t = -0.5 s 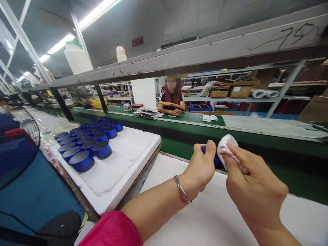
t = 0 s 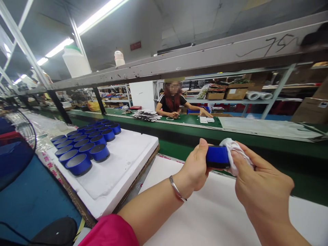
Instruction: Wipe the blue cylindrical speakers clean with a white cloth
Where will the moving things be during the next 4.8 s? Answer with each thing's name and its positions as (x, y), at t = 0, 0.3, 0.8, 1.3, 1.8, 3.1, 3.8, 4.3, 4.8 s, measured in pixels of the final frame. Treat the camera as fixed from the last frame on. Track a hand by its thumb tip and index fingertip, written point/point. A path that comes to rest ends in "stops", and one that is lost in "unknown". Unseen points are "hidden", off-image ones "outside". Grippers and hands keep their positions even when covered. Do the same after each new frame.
blue cylindrical speaker: (218, 157) (219, 158) (213, 158) (219, 153) (222, 150) hidden hidden (216, 155) (220, 155)
white cloth: (236, 154) (239, 152) (231, 152) (246, 156) (248, 158) hidden hidden (244, 157) (254, 156)
left hand: (203, 131)/(215, 147) (205, 131)/(223, 147) (221, 141)/(210, 150) (211, 138)/(218, 140) (232, 151)/(218, 137) unknown
right hand: (231, 149)/(232, 148) (232, 148)/(234, 148) (225, 151)/(228, 148) (235, 149)/(240, 145) (240, 146)/(246, 142) unknown

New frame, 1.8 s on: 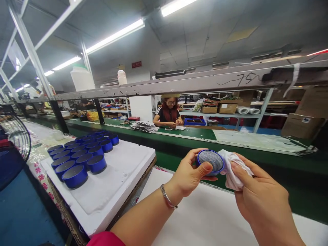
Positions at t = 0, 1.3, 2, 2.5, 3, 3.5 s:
blue cylindrical speaker: (211, 163) hidden hidden (206, 167) (209, 167) (204, 169)
white cloth: (234, 170) hidden hidden (229, 169) (241, 169) (228, 174)

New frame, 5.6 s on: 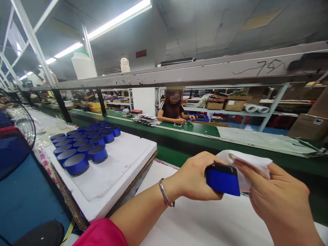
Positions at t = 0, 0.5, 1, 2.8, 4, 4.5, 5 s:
blue cylindrical speaker: (223, 180) (215, 177) (221, 180) (220, 178) (218, 171) (215, 176) (215, 169)
white cloth: (246, 167) (227, 169) (247, 184) (247, 180) (243, 174) (228, 167) hidden
left hand: (224, 193)/(228, 171) (222, 190)/(218, 171) (231, 203)/(225, 176) (227, 194)/(224, 169) (227, 189)/(224, 165) (221, 189)/(215, 169) (220, 184)/(217, 162)
right hand: (230, 159)/(233, 161) (229, 169)/(220, 165) (243, 181)/(242, 176) (232, 179)/(237, 172) (225, 164)/(228, 166) (223, 166)/(223, 164) unknown

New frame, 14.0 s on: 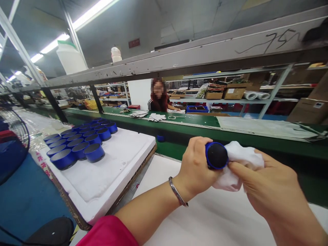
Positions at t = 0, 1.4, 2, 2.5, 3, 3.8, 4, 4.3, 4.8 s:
blue cylindrical speaker: (216, 155) (213, 152) (210, 152) (213, 157) (212, 156) (214, 154) (225, 162) (221, 167) (225, 157)
white cloth: hidden (242, 172) (231, 168) (234, 165) (234, 161) (239, 167) (237, 162) (234, 155) (272, 164)
left hand: (221, 162)/(212, 143) (219, 162)/(206, 138) (220, 162)/(208, 145) (223, 166)/(208, 149) (225, 169)/(210, 150) (227, 166)/(213, 144) (234, 181)/(220, 146) (237, 187)/(224, 160) (240, 172)/(219, 148)

